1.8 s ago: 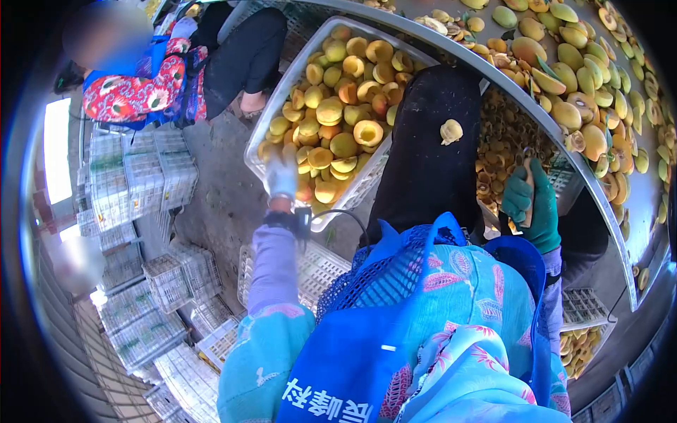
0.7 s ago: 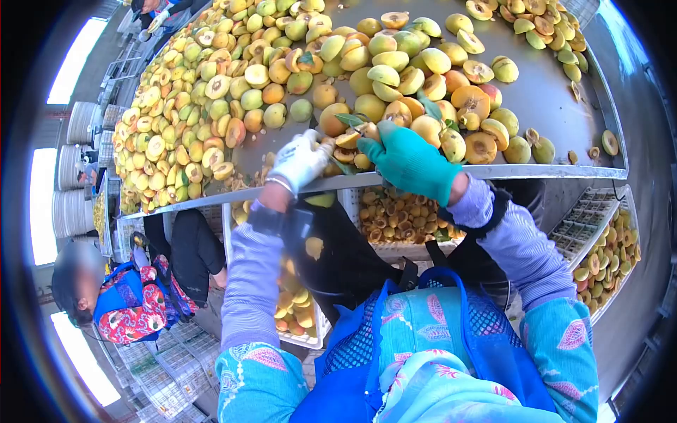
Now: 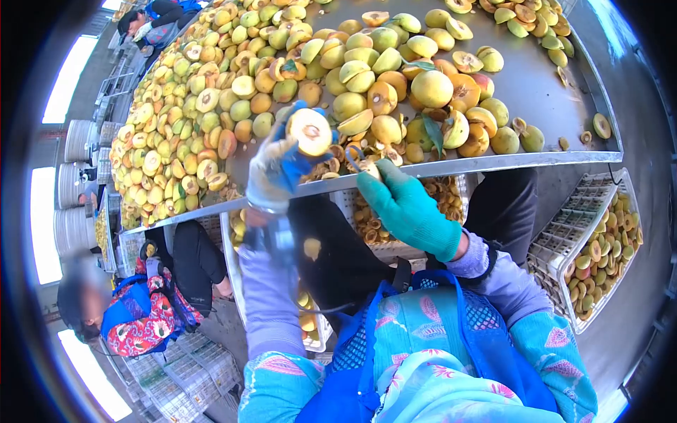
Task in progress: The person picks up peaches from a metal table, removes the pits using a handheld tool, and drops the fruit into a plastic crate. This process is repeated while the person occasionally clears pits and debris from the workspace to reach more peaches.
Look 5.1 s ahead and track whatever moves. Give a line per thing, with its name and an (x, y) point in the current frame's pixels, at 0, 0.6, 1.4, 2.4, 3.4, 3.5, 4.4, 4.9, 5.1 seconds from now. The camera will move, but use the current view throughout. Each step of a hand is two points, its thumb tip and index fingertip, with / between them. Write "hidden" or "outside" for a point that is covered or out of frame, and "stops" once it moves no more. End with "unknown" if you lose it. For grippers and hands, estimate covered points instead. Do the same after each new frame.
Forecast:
wooden-handled pitting tool: (365, 167) (361, 180) (374, 209) (368, 218) (360, 174) (342, 170) (339, 187) (339, 225) (376, 225)
yellow peach half: (310, 132) (347, 167) (374, 164) (264, 269) hidden hidden hidden hidden hidden
green peach half: (284, 114) (284, 114) (284, 114) (284, 114) (287, 136) (300, 154) (337, 164) (336, 196) hidden
left hand: (295, 134)/(305, 108) (323, 146)/(330, 143) (352, 136)/(374, 141) (263, 270)/(253, 256) (269, 117)/(296, 116) (270, 133)/(306, 131) (317, 149)/(347, 156) (291, 195)/(311, 193) (241, 294)/(244, 289)
right hand: (367, 191)/(364, 178) (360, 197)/(363, 184) (373, 181)/(365, 215) (382, 213)/(379, 240) (356, 193)/(367, 184) (339, 193)/(352, 182) (345, 185)/(344, 219) (356, 220)/(352, 251) (385, 215)/(376, 238)

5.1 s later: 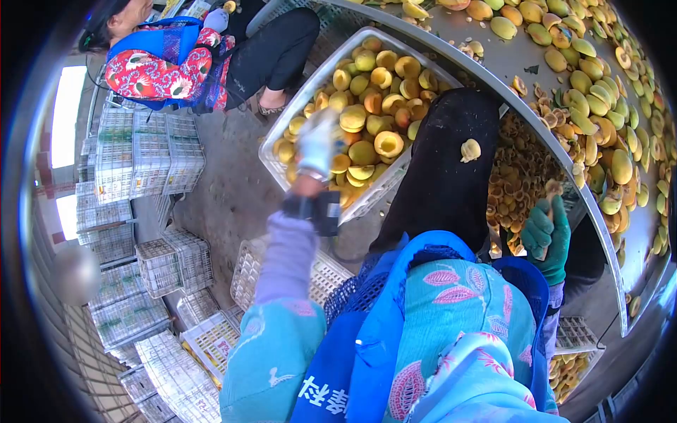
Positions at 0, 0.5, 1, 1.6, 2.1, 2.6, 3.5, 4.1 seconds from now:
wooden-handled pitting tool: (551, 197) (563, 208) (583, 169) (578, 156) (565, 159) (574, 183) (542, 205) (573, 200)
yellow-green peach half: (504, 27) (504, 27) (531, 38) (554, 128) (560, 137) (570, 149) hidden hidden
left hand: (333, 111)/(336, 110) (297, 108)/(286, 100) (551, 44)/(542, 36) (572, 107)/(574, 112) (583, 117)/(581, 126) (593, 135)/(589, 145) (327, 156)/(312, 142) (503, 17)/outside
right hand: (559, 197)/(547, 205) (569, 183)/(556, 191) (580, 169)/(564, 177) (572, 163)/(572, 163) (563, 161)/(554, 155) (585, 166)/(564, 183) (549, 198)/(539, 207) (583, 182)/(559, 183)

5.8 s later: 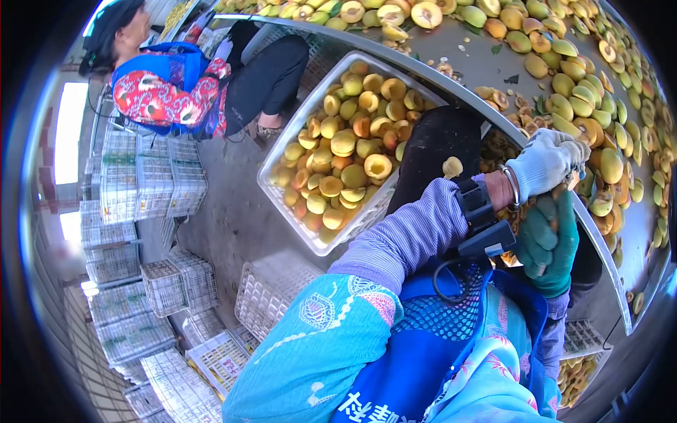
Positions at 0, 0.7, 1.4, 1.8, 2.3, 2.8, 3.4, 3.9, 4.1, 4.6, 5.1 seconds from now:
wooden-handled pitting tool: (561, 190) (560, 198) (552, 201) (557, 153) (543, 141) (537, 149) (539, 182) (569, 176) (557, 186) (522, 182) (521, 125)
red-blushed peach half: (572, 169) (535, 154) hidden hidden hidden hidden hidden hidden hidden hidden hidden
yellow peach half: (426, 15) (426, 15) (426, 15) (459, 31) (532, 119) (544, 130) (548, 147) (553, 156) (398, 112) hidden hidden
yellow peach half: hidden hidden (396, 33) (396, 33) (396, 33) (396, 33) (396, 33) (396, 33) (396, 33) (396, 33) (452, 58)
left hand: (577, 154)/(586, 153) (529, 150)/(531, 143) (357, 85)/(347, 81) (468, 37)/(455, 15) (537, 92)/(540, 97) (548, 110)/(546, 106) (556, 122)/(555, 122) (545, 112)/(558, 128) (403, 112)/(402, 107) (311, 118)/(300, 118) (466, 49)/(460, 42)
right hand: (565, 190)/(550, 215) (577, 203)/(565, 225) (562, 182)/(545, 189) (555, 148)/(540, 156) (539, 147)/(534, 148) (535, 150)/(528, 149) (550, 162)/(528, 184) (579, 178)/(571, 198) (566, 188)/(557, 201) (531, 165)/(513, 178) (516, 127)/(514, 130)

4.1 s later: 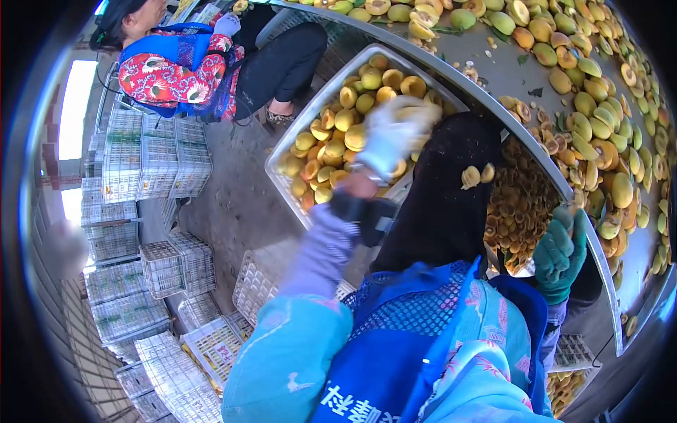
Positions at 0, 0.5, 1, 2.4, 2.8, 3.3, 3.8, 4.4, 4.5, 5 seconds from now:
wooden-handled pitting tool: (572, 208) (539, 200) (546, 144) (551, 171) (557, 213) (575, 201) (532, 197) (600, 208) (595, 182) (574, 171)
yellow peach half: (421, 31) (421, 31) (480, 64) (562, 154) (581, 180) (480, 135) hidden hidden hidden hidden
orange peach half: (561, 80) (561, 80) (561, 80) (561, 80) (561, 80) (561, 80) (561, 80) (566, 82) (565, 98) (563, 146)
left hand: (427, 115)/(425, 109) (325, 110)/(314, 108) (496, 57)/(490, 48) (572, 132)/(575, 141) (582, 162)/(588, 167) (477, 125)/(487, 110) (315, 132)/(311, 131) (584, 95)/(579, 85) (589, 91)/(587, 99) (585, 117)/(586, 133)
right hand: (580, 211)/(571, 224) (549, 184)/(531, 195) (542, 146)/(538, 148) (547, 170)/(531, 177) (570, 193)/(555, 212) (584, 215)/(572, 233) (548, 178)/(528, 188) (594, 209)/(581, 214) (588, 193)/(581, 195) (569, 175)/(565, 178)

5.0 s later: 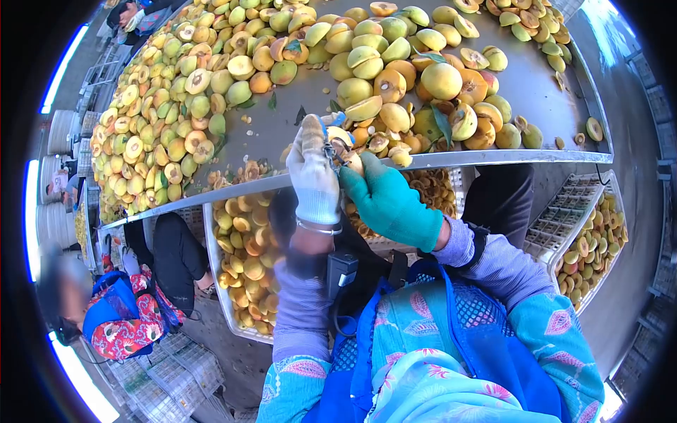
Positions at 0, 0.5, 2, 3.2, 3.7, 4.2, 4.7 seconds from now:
wooden-handled pitting tool: (351, 162) (350, 174) (392, 190) (361, 150) (363, 173) (363, 176) (369, 175)
orange peach half: (338, 142) (347, 153) hidden hidden hidden hidden hidden
large yellow peach half: hidden hidden hidden (341, 138) (357, 146) (363, 151) (368, 146)
left hand: (302, 122)/(331, 116) (332, 123)/(352, 128) (194, 203)/(190, 206) (303, 112)/(339, 109) (339, 121)/(355, 122) (353, 116)/(363, 127) (363, 117)/(364, 119)
right hand: (344, 176)/(354, 173) (340, 187)/(342, 199) (390, 169)/(381, 198) (356, 170)/(368, 164) (351, 189)/(354, 186) (351, 205)/(347, 187) (356, 171)/(360, 210)

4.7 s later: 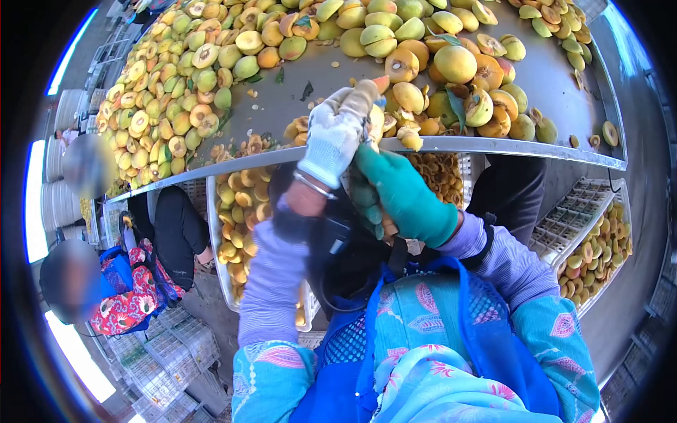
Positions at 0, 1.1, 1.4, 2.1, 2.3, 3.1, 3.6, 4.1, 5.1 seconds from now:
wooden-handled pitting tool: (372, 153) (361, 180) (360, 200) (362, 190) (355, 192) (401, 181) (363, 127) (361, 141) (362, 136)
large yellow peach half: (374, 124) (385, 141) (352, 155) hidden hidden hidden hidden hidden hidden
yellow-green peach half: (354, 42) (354, 42) (354, 42) (354, 42) (354, 42) (358, 39) (320, 110) (347, 119) (347, 120)
left hand: (370, 94)/(372, 96) (371, 106)/(400, 122) (314, 135)/(356, 129) (225, 170)/(218, 168) (228, 171)/(224, 170) (362, 54)/(358, 25) (277, 84)/(316, 74) (315, 93)/(341, 92) (305, 99)/(340, 92)
right hand: (359, 149)/(360, 190) (370, 167)/(371, 201) (366, 187)/(370, 224) (360, 182)/(361, 197) (354, 181)/(353, 199) (396, 188)/(401, 201) (364, 149)/(379, 139) (351, 157)/(370, 149) (353, 154)/(366, 150)

